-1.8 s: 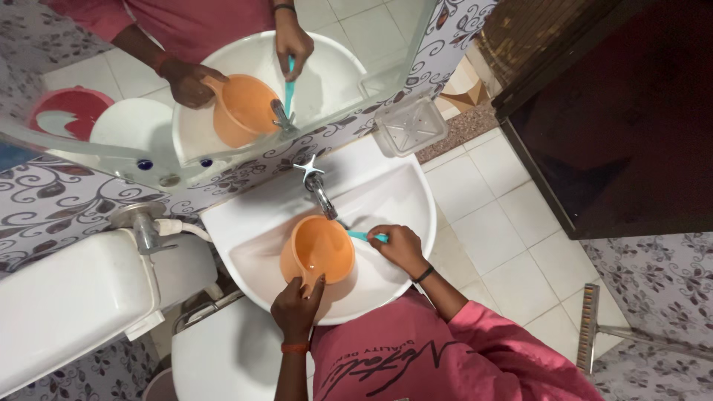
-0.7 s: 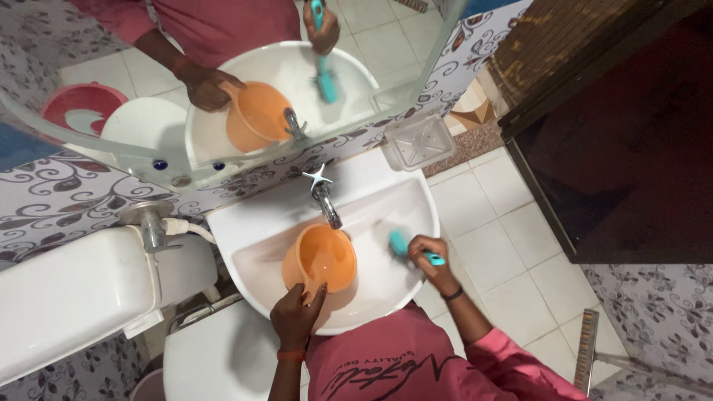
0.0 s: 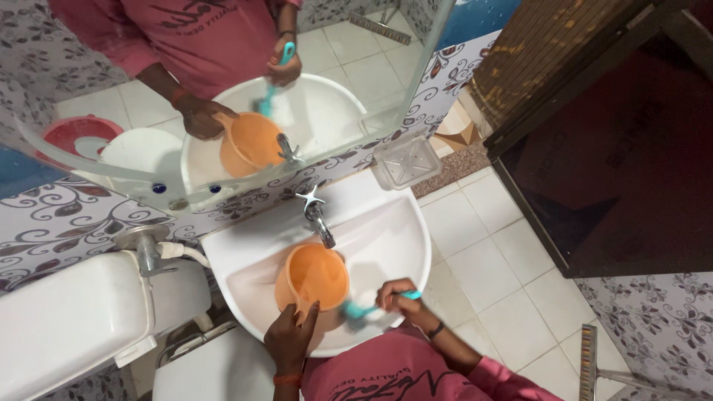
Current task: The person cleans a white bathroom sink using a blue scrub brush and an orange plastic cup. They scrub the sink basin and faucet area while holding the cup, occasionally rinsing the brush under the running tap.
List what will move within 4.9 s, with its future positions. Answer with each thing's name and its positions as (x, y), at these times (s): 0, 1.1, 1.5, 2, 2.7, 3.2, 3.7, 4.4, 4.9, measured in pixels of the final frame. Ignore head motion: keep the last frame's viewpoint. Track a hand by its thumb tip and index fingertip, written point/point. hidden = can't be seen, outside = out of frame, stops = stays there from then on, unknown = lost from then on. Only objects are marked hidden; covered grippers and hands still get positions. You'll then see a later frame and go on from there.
turquoise scrub brush: (381, 304) (383, 294) (407, 261) (411, 260) (403, 271) (407, 261) (406, 263) stops
right hand: (392, 303)/(387, 307) (385, 300)/(379, 303) (405, 278)/(401, 280) (413, 276)/(404, 276) (406, 283)/(397, 284) (408, 274)/(401, 275) (407, 280)/(399, 282) (407, 279)/(401, 280) (396, 286)/(392, 286)

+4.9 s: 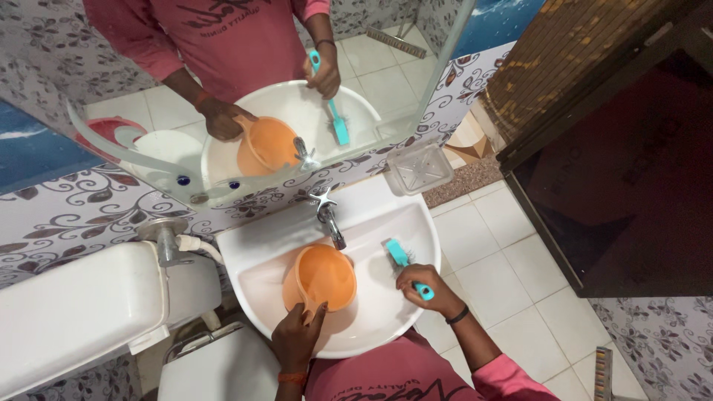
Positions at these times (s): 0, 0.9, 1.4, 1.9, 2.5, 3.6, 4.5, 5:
turquoise scrub brush: (410, 270) (378, 313) (388, 296) (405, 273) (419, 269) (399, 274) (377, 309) (384, 303)
right hand: (405, 290)/(400, 290) (389, 311)/(382, 316) (392, 304)/(385, 306) (400, 291)/(395, 291) (418, 275)/(415, 280) (397, 288)/(392, 289) (374, 320)/(370, 322) (385, 309)/(378, 312)

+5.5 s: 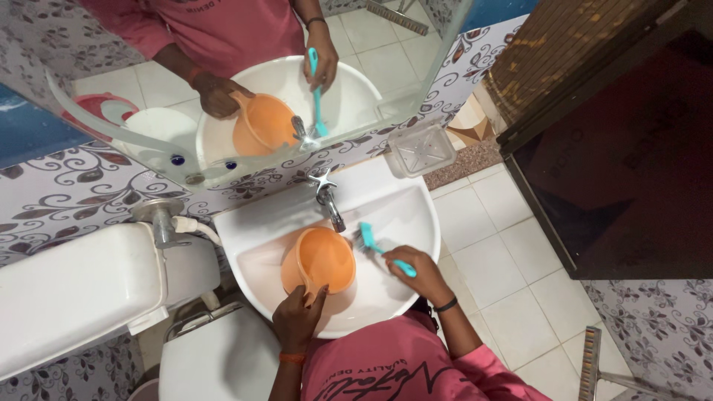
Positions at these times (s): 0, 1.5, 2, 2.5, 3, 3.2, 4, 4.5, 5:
turquoise scrub brush: (385, 253) (369, 252) (406, 257) (350, 279) (358, 278) (394, 263) (377, 240) (370, 240) (362, 220)
right hand: (387, 265)/(383, 257) (373, 268)/(370, 261) (417, 271)/(414, 263) (360, 299)/(354, 295) (371, 289)/(367, 281) (404, 277)/(403, 267) (391, 264)/(388, 263) (386, 262)/(382, 257) (371, 244)/(369, 238)

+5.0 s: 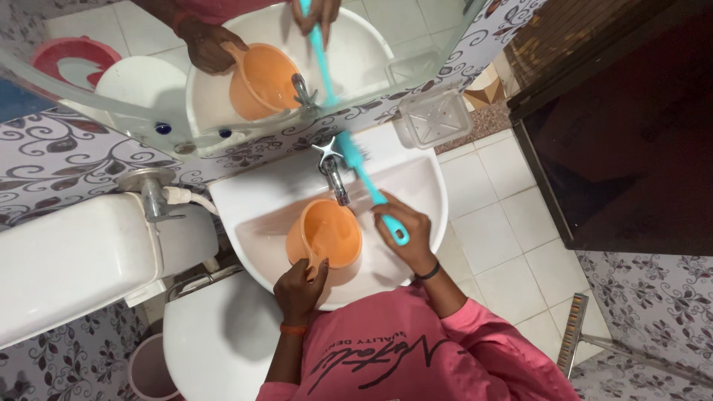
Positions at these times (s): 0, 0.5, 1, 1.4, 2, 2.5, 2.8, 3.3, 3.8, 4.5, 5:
turquoise scrub brush: (373, 189) (390, 180) (426, 168) (392, 180) (373, 197) (436, 167) (376, 196) (437, 166) (401, 177) (378, 195) (440, 166)
right hand: (381, 215)/(380, 209) (390, 208)/(388, 200) (425, 193)/(425, 188) (400, 204)/(398, 198) (380, 221)/(376, 218) (433, 191)/(433, 184) (383, 218)/(379, 213) (432, 187)/(433, 181) (405, 204)/(403, 202) (385, 219)/(383, 217) (437, 188)/(438, 183)

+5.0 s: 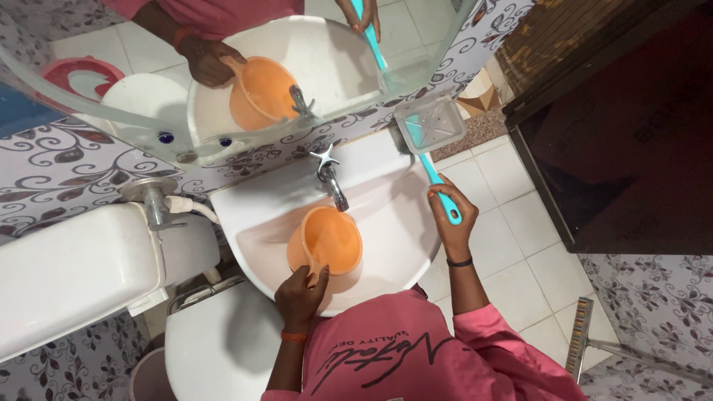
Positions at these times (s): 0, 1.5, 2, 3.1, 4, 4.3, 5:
turquoise scrub brush: (433, 173) (434, 189) (393, 197) (365, 197) (367, 202) (363, 204) (359, 199)
right hand: (432, 194)/(432, 189) (433, 211)/(433, 205) (401, 223)/(398, 219) (372, 221)/(370, 218) (374, 225)/(372, 219) (368, 228)/(367, 223) (363, 223)/(362, 220)

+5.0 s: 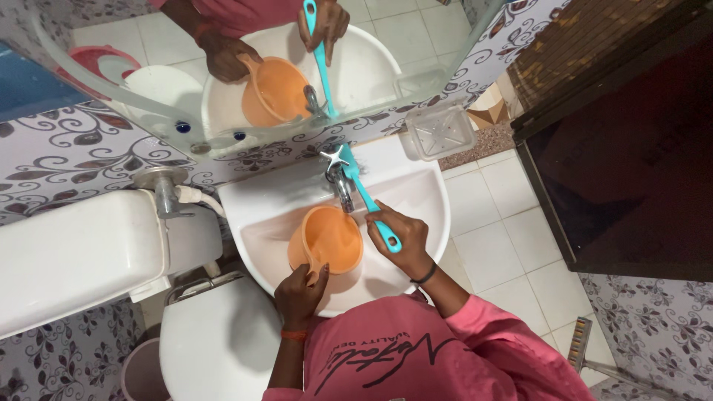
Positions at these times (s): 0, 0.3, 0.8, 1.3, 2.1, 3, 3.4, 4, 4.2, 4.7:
turquoise scrub brush: (369, 199) (378, 216) (370, 200) (369, 202) (368, 199) (383, 229) (367, 197) (367, 198) (371, 208) (368, 198)
right hand: (371, 223)/(370, 219) (382, 239)/(381, 234) (371, 222)/(370, 217) (371, 226)/(371, 222) (370, 223)/(369, 218) (386, 251)/(384, 246) (368, 221)/(367, 215) (368, 223)/(367, 216) (373, 232)/(372, 226) (372, 224)/(370, 218)

